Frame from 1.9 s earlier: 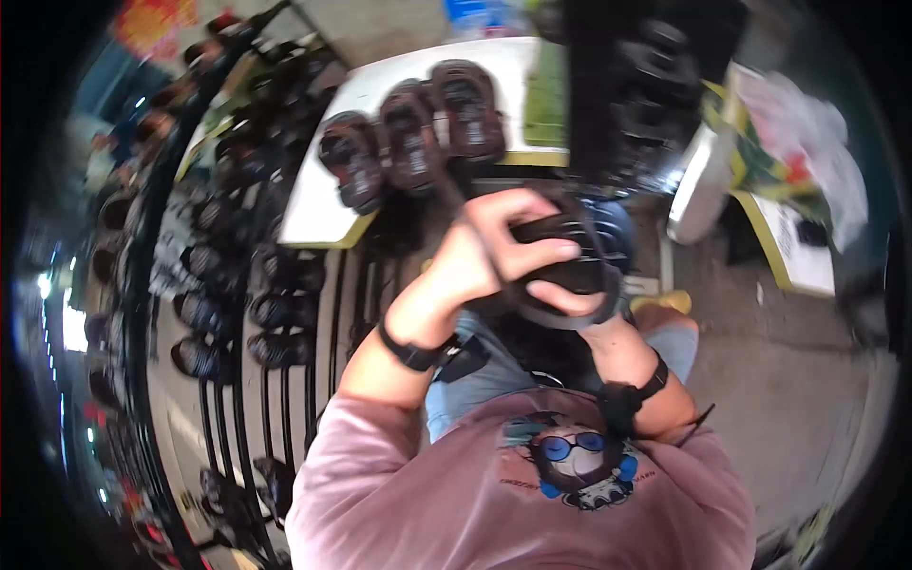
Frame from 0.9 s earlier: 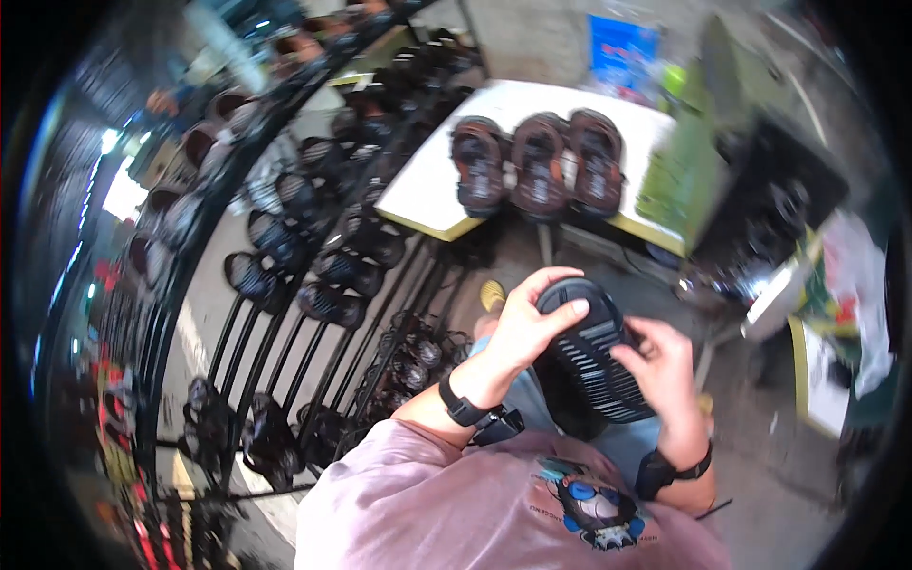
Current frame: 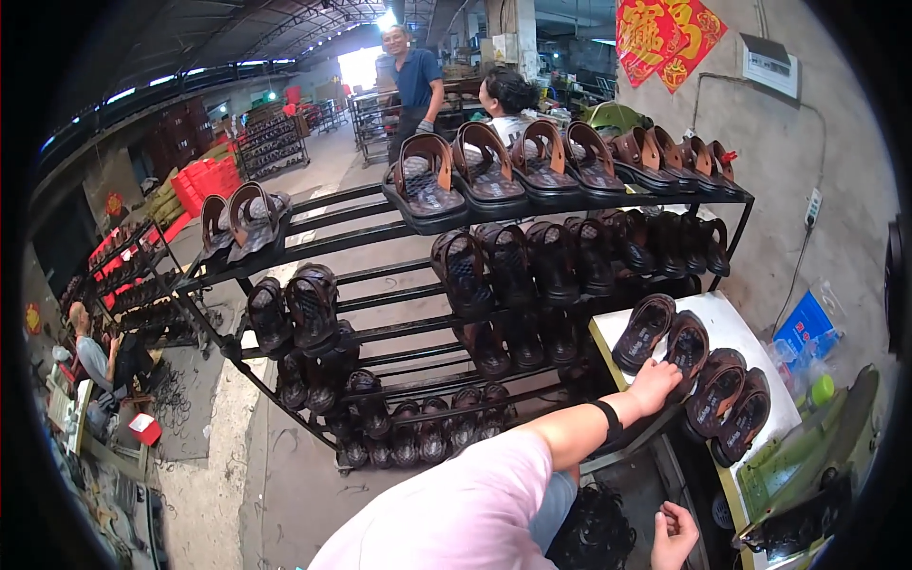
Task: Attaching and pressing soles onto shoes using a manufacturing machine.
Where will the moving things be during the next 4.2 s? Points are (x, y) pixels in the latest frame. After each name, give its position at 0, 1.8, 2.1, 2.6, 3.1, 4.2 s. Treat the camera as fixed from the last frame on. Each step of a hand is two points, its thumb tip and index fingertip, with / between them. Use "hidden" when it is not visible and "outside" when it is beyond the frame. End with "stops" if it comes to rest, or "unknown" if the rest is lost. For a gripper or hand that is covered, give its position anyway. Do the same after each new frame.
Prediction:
brown sandal with black sole: (683, 353) (561, 460) (571, 461) (552, 450) (549, 441) (587, 486)
left hand: (666, 392)/(676, 380) (543, 486)/(553, 457) (546, 488)/(563, 451) (540, 475)/(555, 441) (539, 462)/(550, 432) (580, 506)/(598, 477)
right hand: (660, 515)/(667, 504) (574, 480)/(600, 451) (583, 480)/(608, 449) (571, 472)/(593, 440) (567, 461)/(589, 428) (588, 508)/(624, 482)

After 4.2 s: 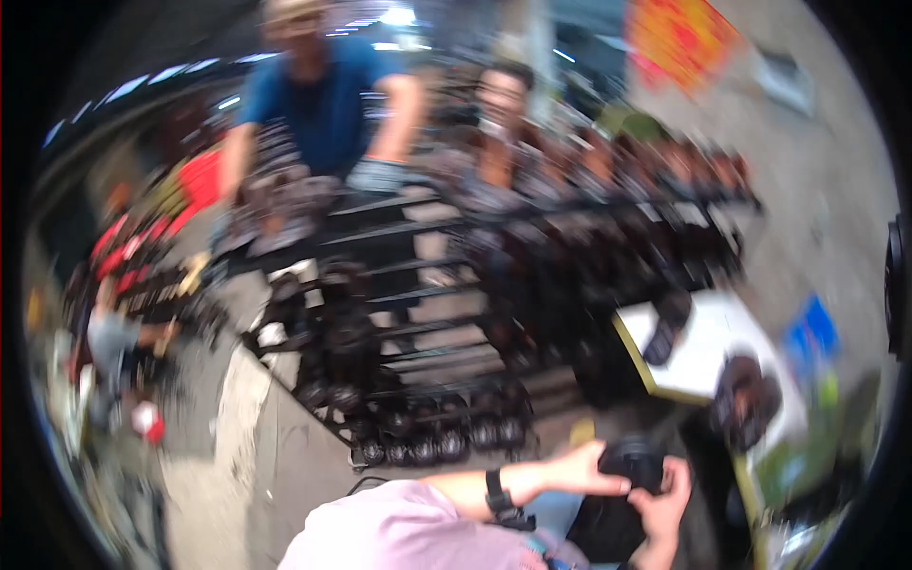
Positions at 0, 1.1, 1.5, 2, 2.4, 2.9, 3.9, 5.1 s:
brown sandal with black sole: (631, 470) (738, 532) (738, 511) (737, 528) (756, 533) (744, 539) (750, 523) (749, 516)
left hand: (625, 490)/(637, 462) (711, 502)/(718, 492) (735, 435)/(738, 391) (698, 529)/(709, 498) (709, 557)/(727, 536) (707, 515)/(721, 503) (733, 522)/(745, 501) (738, 495)/(745, 473)
right hand: (628, 492)/(658, 466) outside (698, 553)/(729, 528) (717, 544)/(727, 540) (745, 532)/(763, 526) outside/(721, 567) (708, 523)/(732, 508) (725, 529)/(762, 523)

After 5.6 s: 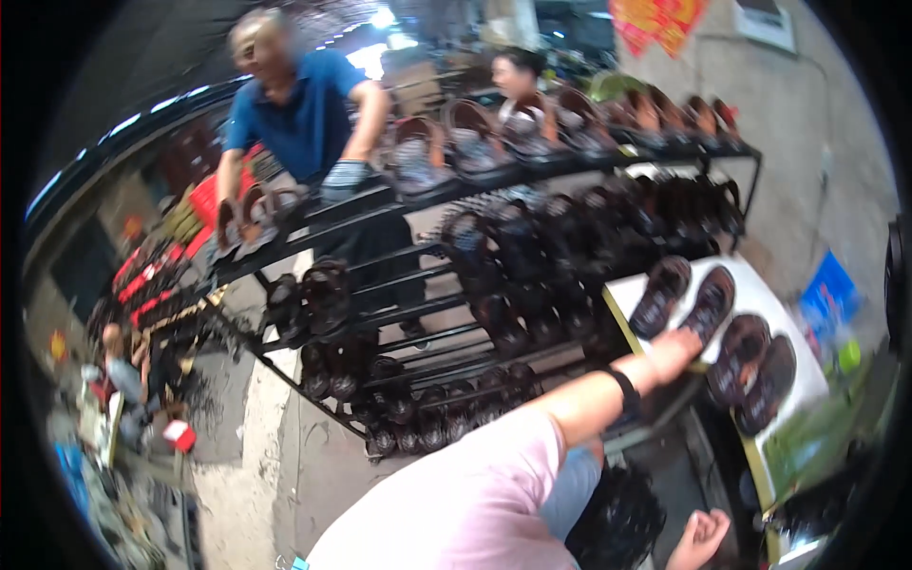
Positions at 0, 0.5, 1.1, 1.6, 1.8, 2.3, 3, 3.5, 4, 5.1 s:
brown sandal with black sole: (737, 359) (742, 361) (684, 480) (707, 516) (712, 533) (712, 548) (711, 559) outside (737, 564) (743, 518)
left hand: (695, 360)/(701, 353) (714, 397)/(724, 382) (671, 493)/(696, 476) (686, 549)/(705, 524) (693, 561)/(712, 537) outside/(714, 548) (709, 555)/(726, 531) outside/(740, 562) outside/(749, 558) (729, 490)/(749, 468)
right hand: (698, 520)/(714, 510) (680, 479)/(694, 471) (676, 500)/(706, 480) (700, 536)/(721, 521) (706, 552)/(726, 540) (707, 562)/(729, 554) outside outside outside outside/(744, 559)

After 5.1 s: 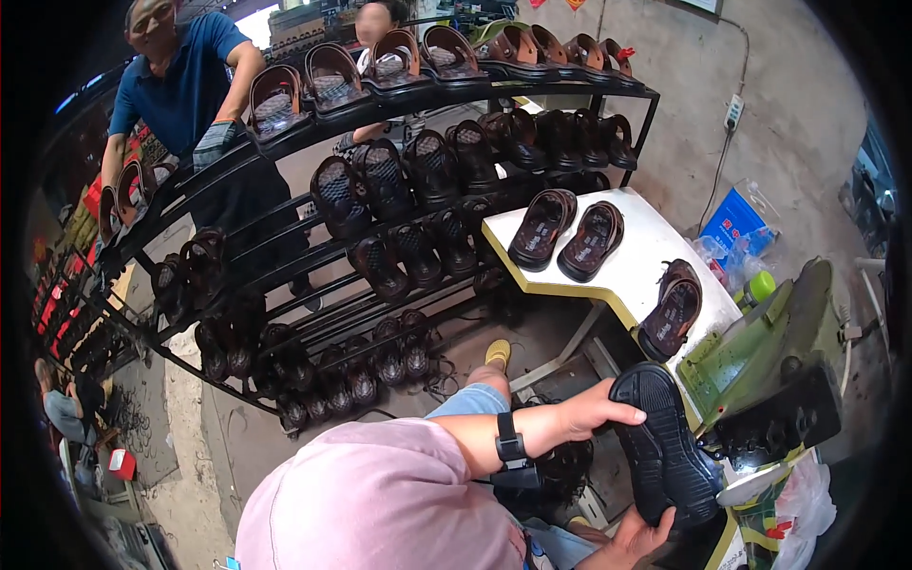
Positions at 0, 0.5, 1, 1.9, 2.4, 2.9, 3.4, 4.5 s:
brown sandal with black sole: (665, 446) (643, 415) (636, 451) (640, 472) (643, 472) (654, 459) (644, 470) (660, 484)
left hand: (640, 419)/(659, 395) (623, 325)/(633, 304) (648, 442)/(664, 421) (652, 477)/(651, 459) (655, 469)/(651, 457) (641, 471)/(657, 441) (598, 395)/(612, 399) (647, 463)/(648, 451)
right hand: (674, 511)/(681, 486) (658, 476)/(665, 454) (635, 463)/(659, 449) (659, 472)/(679, 487) (666, 467)/(697, 477) (656, 460)/(688, 471) (638, 493)/(661, 479) (671, 493)/(693, 468)

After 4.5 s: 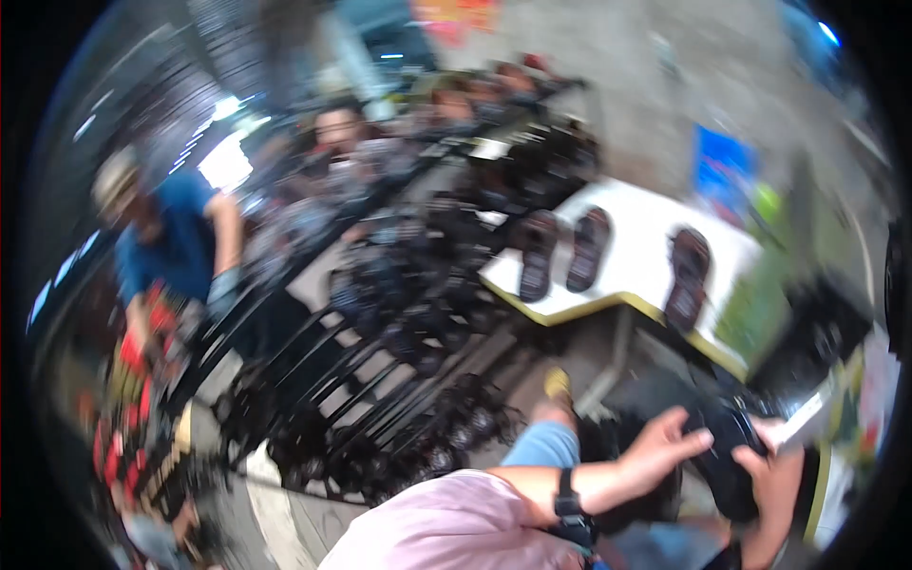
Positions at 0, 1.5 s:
brown sandal with black sole: (727, 453) (651, 386)
left hand: (706, 438)/(706, 425) (621, 395)/(630, 349)
right hand: (740, 458)/(755, 424) (672, 442)/(692, 404)

